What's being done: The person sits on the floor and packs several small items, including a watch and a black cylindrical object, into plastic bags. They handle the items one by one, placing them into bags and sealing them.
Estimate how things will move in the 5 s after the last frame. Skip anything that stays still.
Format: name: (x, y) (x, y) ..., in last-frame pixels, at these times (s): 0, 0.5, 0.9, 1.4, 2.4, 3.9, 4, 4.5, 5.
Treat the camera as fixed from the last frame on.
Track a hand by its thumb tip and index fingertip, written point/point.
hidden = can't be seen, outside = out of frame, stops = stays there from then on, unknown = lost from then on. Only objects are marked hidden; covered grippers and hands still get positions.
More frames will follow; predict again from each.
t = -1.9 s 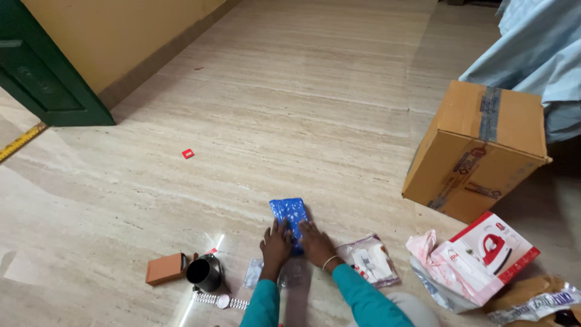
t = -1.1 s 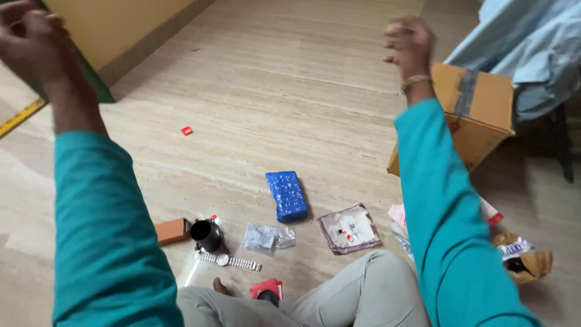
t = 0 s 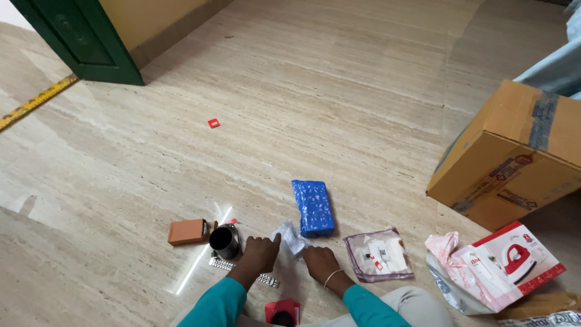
long clear plastic bag: (290, 242) (307, 251) (307, 245) (316, 246) (316, 231) (294, 218) (294, 218) (290, 220) (294, 225)
left hand: (267, 263)/(277, 233) (291, 256)/(292, 233) (284, 256)/(283, 247) (292, 263)/(286, 251) (290, 240)/(282, 221) (240, 207)/(239, 207) (240, 207)/(240, 207) (232, 204)/(231, 207) (237, 203)/(236, 210)
right hand: (309, 259)/(304, 255) (314, 244)/(309, 246) (324, 225)/(323, 229) (355, 209)/(352, 209) (362, 205)/(361, 208) (348, 220)/(346, 212) (347, 220)/(346, 214) (340, 222)/(340, 215) (336, 229)/(334, 221)

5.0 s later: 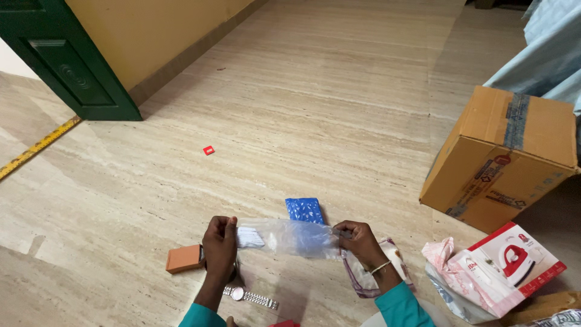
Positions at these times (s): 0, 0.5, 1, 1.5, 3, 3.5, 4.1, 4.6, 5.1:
long clear plastic bag: (289, 237) (284, 225) (276, 230) (273, 231) (265, 241) (281, 225) (329, 231) (330, 264) (324, 279)
left hand: (233, 218)/(234, 225) (237, 232)/(235, 197) (241, 240)/(244, 197) (238, 234)/(243, 198) (242, 228)/(242, 210) (277, 248)/(266, 207) (284, 242)/(280, 230) (287, 265)/(286, 257) (281, 268)/(281, 266)
right hand: (333, 239)/(331, 232) (328, 239)/(327, 231) (319, 244)/(316, 237) (315, 249)/(312, 240) (305, 250)/(299, 250) (300, 254)/(293, 255) (296, 270)/(296, 270) (324, 263)/(341, 229) (297, 278)/(298, 276)

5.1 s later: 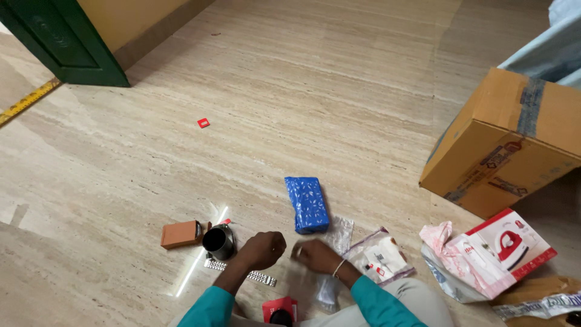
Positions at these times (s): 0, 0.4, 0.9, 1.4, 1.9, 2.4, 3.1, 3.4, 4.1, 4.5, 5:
blue patterned wrapped package: (308, 204) (306, 202) (317, 176) stops
long clear plastic bag: (334, 254) (334, 254) (334, 254) (334, 254) (334, 254) (334, 254) (334, 254) (334, 254) (334, 254) (334, 254) (322, 269)
silver metal wristwatch: (238, 272) (238, 272) (238, 272) (238, 272) (236, 269) (251, 270) (278, 269) (289, 242) (314, 240) (299, 225) (294, 223)
black cylindrical cup: (218, 243) (218, 243) (218, 243) (218, 248) (223, 249) (231, 253) (242, 245) stops
left hand: (281, 249)/(281, 248) (283, 252)/(283, 252) (261, 249)/(262, 244) (225, 236)/(223, 219) (226, 239)/(226, 228) (237, 242)/(234, 228) (248, 247)/(245, 226) (264, 253)/(267, 208) (313, 245)/(315, 241) (301, 238)/(303, 219) (298, 233)/(300, 214)
right hand: (296, 259)/(297, 256) (299, 232)/(295, 204) (312, 205)/(308, 179) (289, 256)/(289, 239) (270, 290)/(264, 282) (280, 279)/(280, 261) (286, 267)/(290, 271) (304, 242)/(296, 241) (330, 213)/(330, 213) (328, 247)/(342, 212) (331, 247)/(328, 224)

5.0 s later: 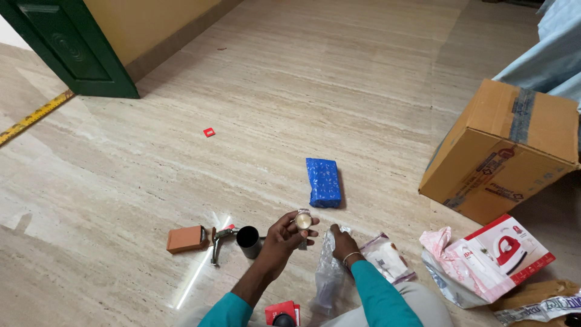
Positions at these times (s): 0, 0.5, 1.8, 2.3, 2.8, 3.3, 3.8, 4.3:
long clear plastic bag: (329, 268) (338, 234) (312, 208) (306, 210) (293, 222) (314, 240) (311, 232) (314, 249)
silver metal wristwatch: (303, 221) (292, 240) (300, 233) (301, 240) (336, 221) (323, 216) (325, 217) (331, 217)
left hand: (306, 232)/(308, 214) (303, 240)/(294, 222) (291, 216)/(300, 225) (289, 216)/(299, 220) (287, 225)/(279, 225) (308, 240)/(300, 235) (302, 232)/(293, 220) (304, 230)/(296, 203)
right hand: (336, 250)/(333, 228) (337, 224)/(333, 208) (309, 236)/(299, 225) (307, 245)/(303, 247) (344, 220)/(333, 221) (330, 220)/(321, 220) (331, 219)/(323, 214) (325, 216)/(323, 221)

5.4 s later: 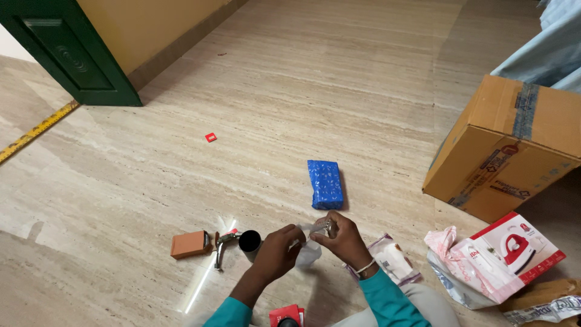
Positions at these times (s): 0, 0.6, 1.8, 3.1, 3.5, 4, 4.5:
long clear plastic bag: (308, 245) (309, 239) (276, 209) (293, 225) (292, 211) (295, 206) (295, 216)
silver metal wristwatch: (329, 227) (329, 221) (341, 218) (355, 215) (363, 211) (370, 208) (362, 213)
left hand: (300, 246)/(301, 242) (296, 231)/(294, 229) (262, 210)/(269, 215) (258, 212)/(263, 214) (254, 210)/(257, 214) (234, 203)/(248, 209) (246, 212)/(247, 205)
right hand: (310, 235)/(321, 227) (317, 223)/(326, 223) (337, 208)/(334, 208) (339, 211)/(340, 216) (345, 204)/(349, 213) (352, 201)/(357, 210) (345, 209)/(351, 210)

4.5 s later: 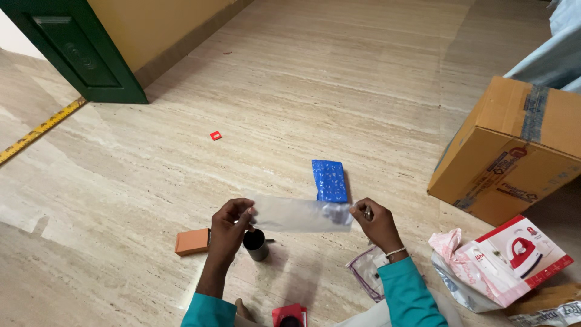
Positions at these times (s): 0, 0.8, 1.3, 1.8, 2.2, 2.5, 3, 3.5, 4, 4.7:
long clear plastic bag: (300, 214) (279, 223) (296, 222) (302, 234) (312, 225) (318, 233) (315, 232) (316, 241) (316, 240) (308, 240)
silver metal wristwatch: (368, 213) (357, 214) (334, 225) (326, 238) (326, 239) (327, 242) (324, 241) (328, 242) (321, 243) hidden
left hand: (252, 210)/(253, 203) (276, 220)/(280, 213) (296, 235)/(298, 223) (305, 239)/(304, 229) (307, 240)/(311, 230) (310, 243)/(316, 235) (309, 241)/(315, 232) (308, 239)/(314, 233) (308, 238)/(314, 233) (295, 229)/(299, 223)
right hand: (350, 209)/(356, 210) (347, 219)/(351, 211) (337, 231)/(327, 220) (323, 238)/(315, 227) (321, 247)/(316, 227) (321, 251)/(314, 225) (322, 244)/(321, 222) (322, 243)/(324, 229) (321, 242)/(324, 232) (323, 239)/(323, 209)

